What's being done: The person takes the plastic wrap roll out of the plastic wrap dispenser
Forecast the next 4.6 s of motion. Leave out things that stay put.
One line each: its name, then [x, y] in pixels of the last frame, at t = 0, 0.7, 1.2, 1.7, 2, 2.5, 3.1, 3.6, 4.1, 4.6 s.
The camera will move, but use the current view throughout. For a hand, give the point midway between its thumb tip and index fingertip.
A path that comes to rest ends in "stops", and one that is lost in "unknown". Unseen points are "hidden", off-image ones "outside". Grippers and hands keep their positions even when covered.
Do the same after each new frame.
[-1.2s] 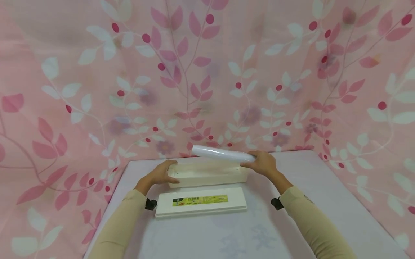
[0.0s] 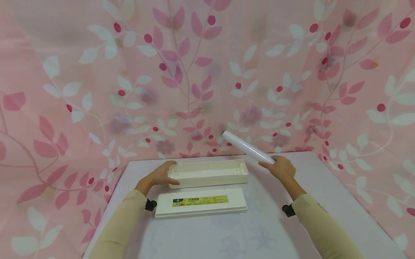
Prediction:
white plastic wrap roll: [250, 150] [254, 159] [257, 163] [257, 165] [257, 168] [257, 169] [259, 171] [260, 172] [258, 173] [258, 176]
right hand: [264, 162] [268, 173] [271, 175] [271, 179] [271, 181] [272, 184] [272, 186] [270, 183] [268, 184] [265, 184]

